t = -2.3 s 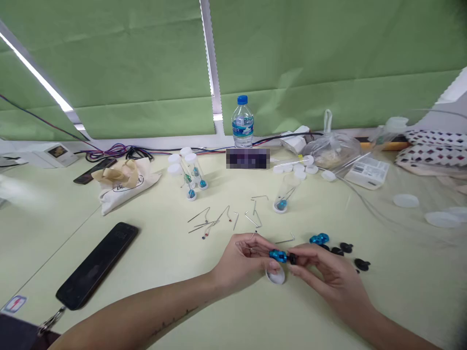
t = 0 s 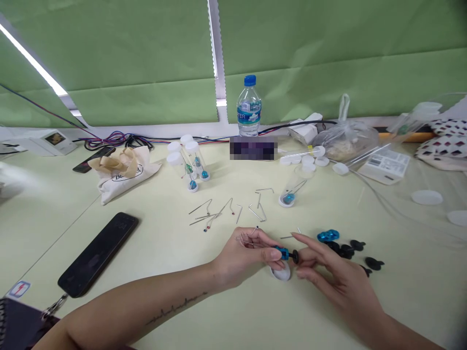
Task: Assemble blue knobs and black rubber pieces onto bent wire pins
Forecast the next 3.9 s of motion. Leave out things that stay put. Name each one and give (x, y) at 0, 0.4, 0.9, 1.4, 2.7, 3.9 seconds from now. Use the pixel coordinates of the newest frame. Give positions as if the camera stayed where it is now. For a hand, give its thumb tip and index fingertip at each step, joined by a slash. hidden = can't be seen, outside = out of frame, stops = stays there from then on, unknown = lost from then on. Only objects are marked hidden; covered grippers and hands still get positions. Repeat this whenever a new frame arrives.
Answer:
blue knob with black end piece and bent wire pin: (285, 254) (286, 257) (285, 256) (284, 254) (293, 257) (295, 257)
clear capped tube containing a blue knob: (293, 188) (293, 188) (293, 188) (293, 188) (293, 188) (303, 176)
empty clear tube with white caps: hidden hidden hidden hidden (333, 156) (351, 196)
right hand: (262, 265)/(251, 241) (261, 266)/(249, 259) (262, 264)/(251, 254) (262, 262)/(256, 256) (266, 153)/(267, 144) (254, 167)/(248, 162)

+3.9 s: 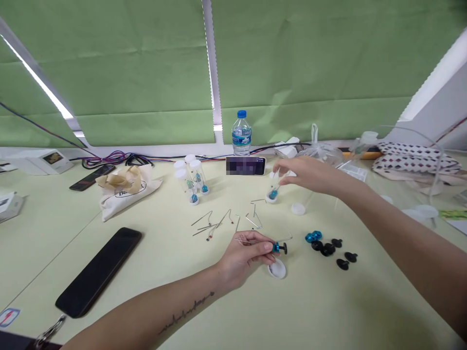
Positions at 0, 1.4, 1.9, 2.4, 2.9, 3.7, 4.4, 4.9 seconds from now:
blue knob with black end piece and bent wire pin: (276, 248) (275, 247) (272, 246) (270, 241) (271, 244) (270, 246) (267, 248) (265, 245)
clear capped tube containing a blue knob: (275, 186) (266, 187) stops
left hand: (235, 247)/(234, 248) (235, 246)/(234, 248) (233, 245)/(233, 247) (232, 241)/(231, 241) (233, 243)/(235, 238) (234, 245)/(235, 244) (239, 254)/(237, 248) (235, 248)/(234, 245)
right hand: (240, 180)/(235, 177) (256, 193)/(249, 175) (257, 188)/(257, 168) (251, 247)/(242, 232) (248, 252)/(243, 247) (248, 255)/(243, 248) (251, 257)/(244, 254) (248, 258)/(241, 248)

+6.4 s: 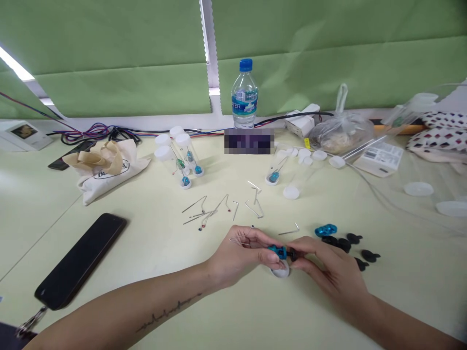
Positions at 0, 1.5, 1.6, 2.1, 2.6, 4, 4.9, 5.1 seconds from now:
blue knob with black end piece and bent wire pin: (281, 253) (279, 247) (279, 248) (277, 244) stops
left hand: (243, 260)/(244, 249) (243, 254)/(241, 245) (242, 253)/(242, 244) (241, 247)/(237, 240) stops
right hand: (257, 260)/(250, 256) (257, 256)/(248, 251) (257, 255)/(247, 250) (267, 253)/(249, 235) (277, 259)/(249, 239) (283, 261)/(251, 239) stops

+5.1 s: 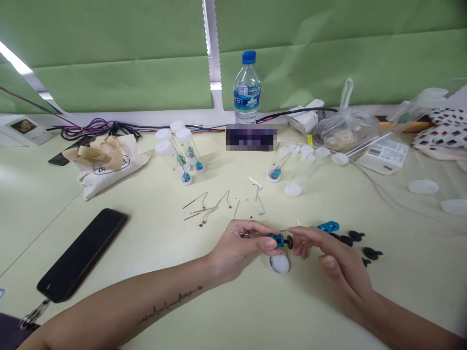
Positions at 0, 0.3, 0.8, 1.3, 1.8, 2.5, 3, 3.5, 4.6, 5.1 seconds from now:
right hand: (289, 259)/(254, 236) (288, 259)/(252, 238) (289, 257)/(254, 233) (289, 255)/(254, 233) (284, 255)/(253, 234) (285, 256)/(252, 236) (288, 257)/(254, 235) (288, 258)/(252, 236) (287, 257)/(254, 238) (271, 245)/(272, 249)

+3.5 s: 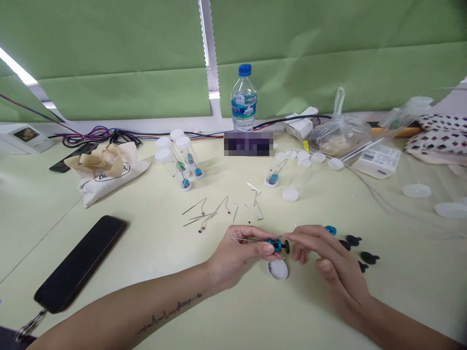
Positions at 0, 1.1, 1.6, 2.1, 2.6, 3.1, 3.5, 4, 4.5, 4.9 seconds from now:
right hand: (284, 262)/(250, 241) (284, 261)/(251, 243) (269, 250)/(269, 254) (264, 249)/(263, 255) (261, 244)/(262, 248) (260, 245)/(260, 250) (265, 243)/(272, 230) (272, 254)/(287, 248) (272, 244)/(290, 246) (271, 249)/(290, 251)

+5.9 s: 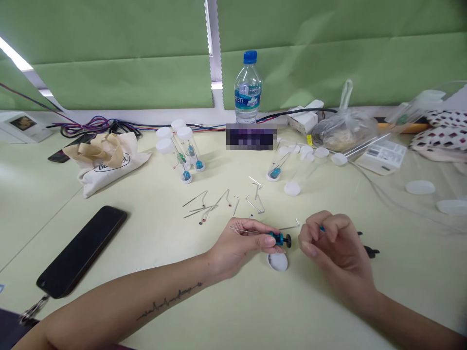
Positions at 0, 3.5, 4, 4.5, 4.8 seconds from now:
blue knob with black end piece and bent wire pin: (279, 239) (305, 242) (307, 245) (315, 242) (305, 245)
right hand: (270, 243)/(290, 246) (267, 248)/(265, 241) (269, 252)/(268, 244) (275, 248)/(276, 240) (272, 251)/(271, 243)

